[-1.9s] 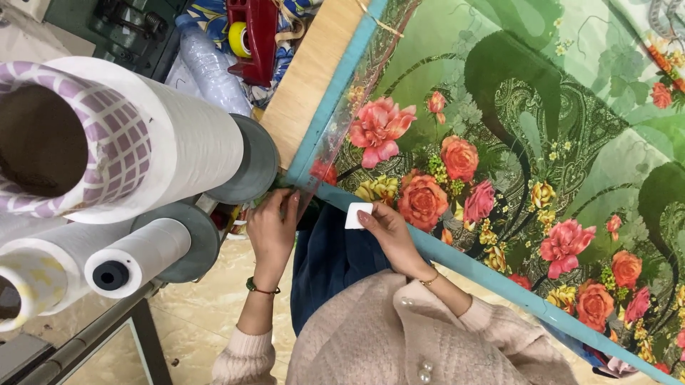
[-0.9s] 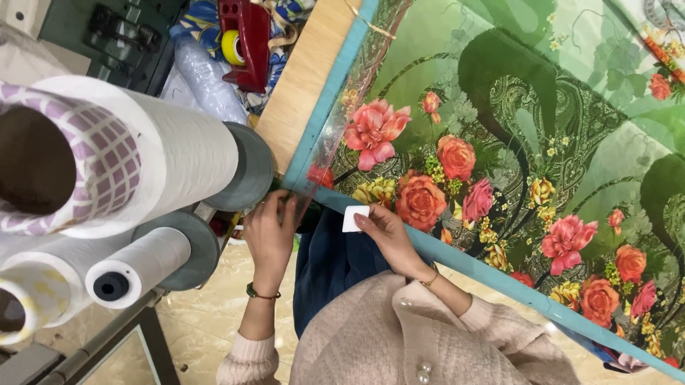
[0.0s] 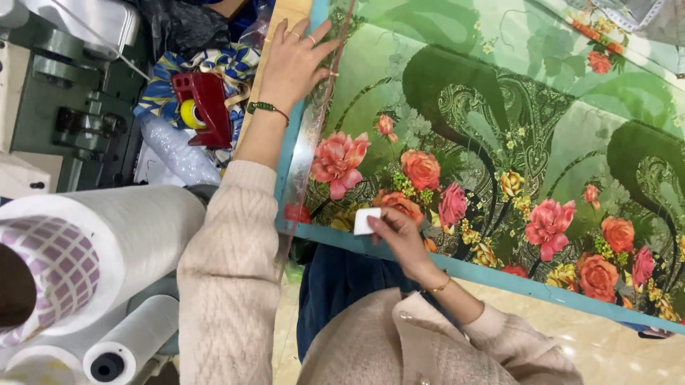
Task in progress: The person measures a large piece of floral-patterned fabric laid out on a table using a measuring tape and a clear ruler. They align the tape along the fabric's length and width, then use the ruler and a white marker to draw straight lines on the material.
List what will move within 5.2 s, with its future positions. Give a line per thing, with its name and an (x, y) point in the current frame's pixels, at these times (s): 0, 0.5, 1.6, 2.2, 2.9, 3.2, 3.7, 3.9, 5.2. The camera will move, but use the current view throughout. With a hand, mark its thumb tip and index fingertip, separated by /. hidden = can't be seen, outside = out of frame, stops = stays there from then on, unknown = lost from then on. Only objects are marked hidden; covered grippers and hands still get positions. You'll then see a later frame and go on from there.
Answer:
white square tailor's chalk: (366, 220) (358, 45) (346, 92) (352, 61) (338, 81) (335, 89) (321, 159) (331, 132) (310, 161)
long clear ruler: (311, 123) (312, 131) (316, 125) (315, 120) (314, 123) (313, 124) (313, 127) (315, 130) (316, 137)
left hand: (327, 72)/(338, 40) (327, 80)/(337, 44) (316, 101)/(340, 43) (313, 110)/(339, 42) (309, 107)/(336, 47) (311, 113)/(336, 49) (306, 97)/(335, 51) (315, 110)/(331, 75) (299, 146)/(322, 100)
right hand: (371, 219)/(367, 225) (359, 51)/(367, 33) (350, 92)/(346, 82) (353, 61)/(358, 47) (343, 81)/(340, 69) (337, 91)/(336, 80) (325, 155)/(320, 148) (334, 135)/(331, 122) (317, 153)/(318, 156)

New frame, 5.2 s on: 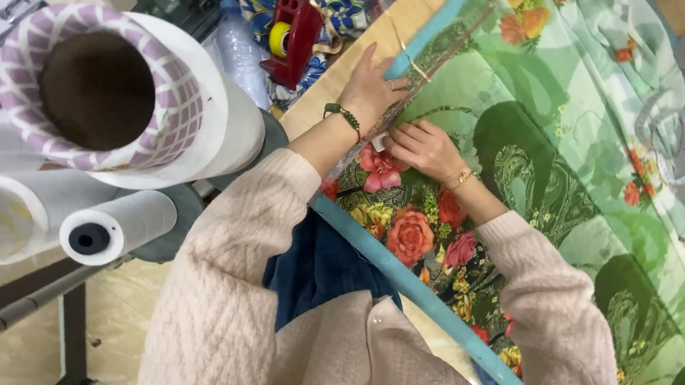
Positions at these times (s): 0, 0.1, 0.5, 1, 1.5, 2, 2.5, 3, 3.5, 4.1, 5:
white square tailor's chalk: (379, 141) (378, 142) (391, 127) (398, 123) (353, 169) (452, 69) (441, 84) (452, 67) (503, 12) (424, 246) (524, 235)
long clear ruler: (383, 123) (382, 122) (387, 115) (388, 115) (389, 114) (387, 113) (386, 114) (391, 107) (391, 107) (383, 115) (605, 211)
left hand: (365, 122)/(409, 92) (361, 122)/(409, 92) (362, 130)/(407, 93) (354, 124)/(406, 93) (358, 129)/(405, 95) (365, 130)/(407, 94) (424, 65)/(435, 65) (421, 71)/(440, 63) (409, 79)/(443, 54) (320, 217)/(300, 195) (407, 156)/(414, 151)
right hand: (389, 137)/(389, 141) (388, 139)/(386, 140) (400, 122)/(398, 124) (403, 115)/(408, 125) (363, 161)/(357, 167) (462, 65)/(453, 67) (448, 81)/(447, 82) (458, 64)/(461, 69) (510, 13)/(509, 11) (426, 248)/(421, 243) (535, 237)/(527, 230)

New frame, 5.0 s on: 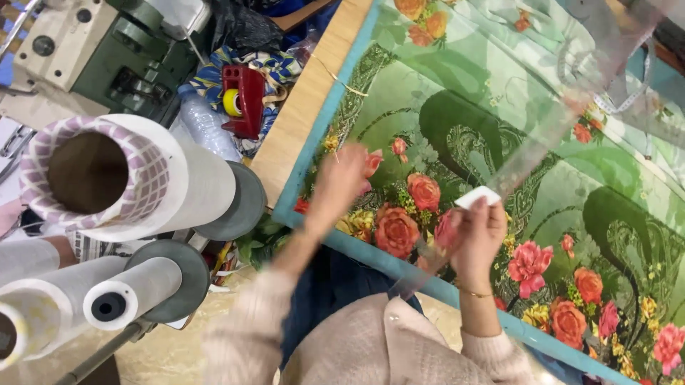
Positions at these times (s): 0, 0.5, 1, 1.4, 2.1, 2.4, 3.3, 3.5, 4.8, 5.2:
white square tailor's chalk: (476, 198) (583, 259) (605, 300) outside outside outside outside outside stops
long clear ruler: (530, 155) (616, 264) (659, 317) (633, 296) outside outside outside outside outside outside
left hand: (361, 164)/(365, 158) (321, 68)/(326, 71) (356, 68)/(335, 32) (576, 301)/(587, 270) outside outside outside outside outside outside
right hand: (486, 196)/(478, 193) (591, 262)/(579, 259) (610, 302)/(599, 307) outside outside outside outside outside stops

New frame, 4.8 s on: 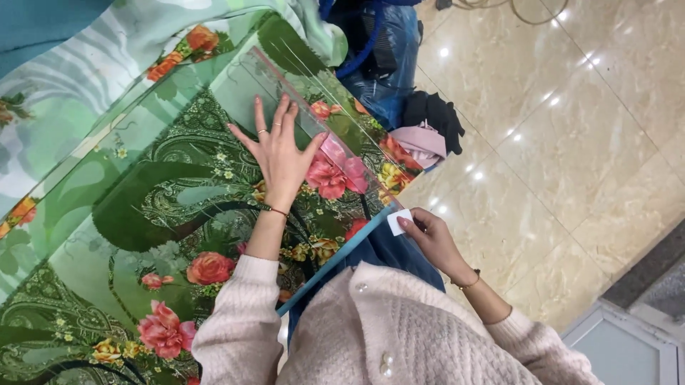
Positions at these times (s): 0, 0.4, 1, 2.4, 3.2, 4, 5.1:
white square tailor's chalk: (399, 221) (403, 216) (405, 215) (321, 106) (331, 119) (363, 151) (405, 230)
long clear ruler: (326, 137) (324, 135) (363, 173) (364, 176) (367, 177) (366, 174) (343, 157)
left hand: (323, 135)/(297, 107) (326, 136)/(297, 106) (323, 138)/(295, 106) (324, 142)/(285, 91) (337, 150)/(299, 111) (353, 164)/(328, 138) (355, 175)/(322, 145)
right hand: (397, 219)/(397, 227) (400, 214)/(400, 222) (404, 215)/(406, 215) (319, 115)/(314, 101) (331, 123)/(327, 110) (365, 151)/(362, 137) (406, 227)/(408, 233)

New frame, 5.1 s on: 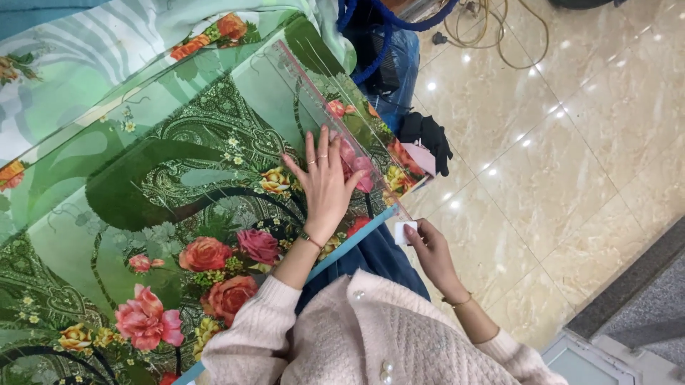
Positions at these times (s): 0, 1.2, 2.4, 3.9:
white square tailor's chalk: (405, 232) (337, 290) (333, 288) (287, 204)
long clear ruler: (353, 155) (265, 208) (265, 203) (296, 236)
left hand: (363, 173)/(336, 141) (250, 195)/(224, 165) (247, 186)/(225, 165) (253, 173)/(219, 131)
right hand: (406, 230)/(406, 236) (337, 287)/(338, 292) (332, 284)/(333, 291) (279, 201)/(273, 195)

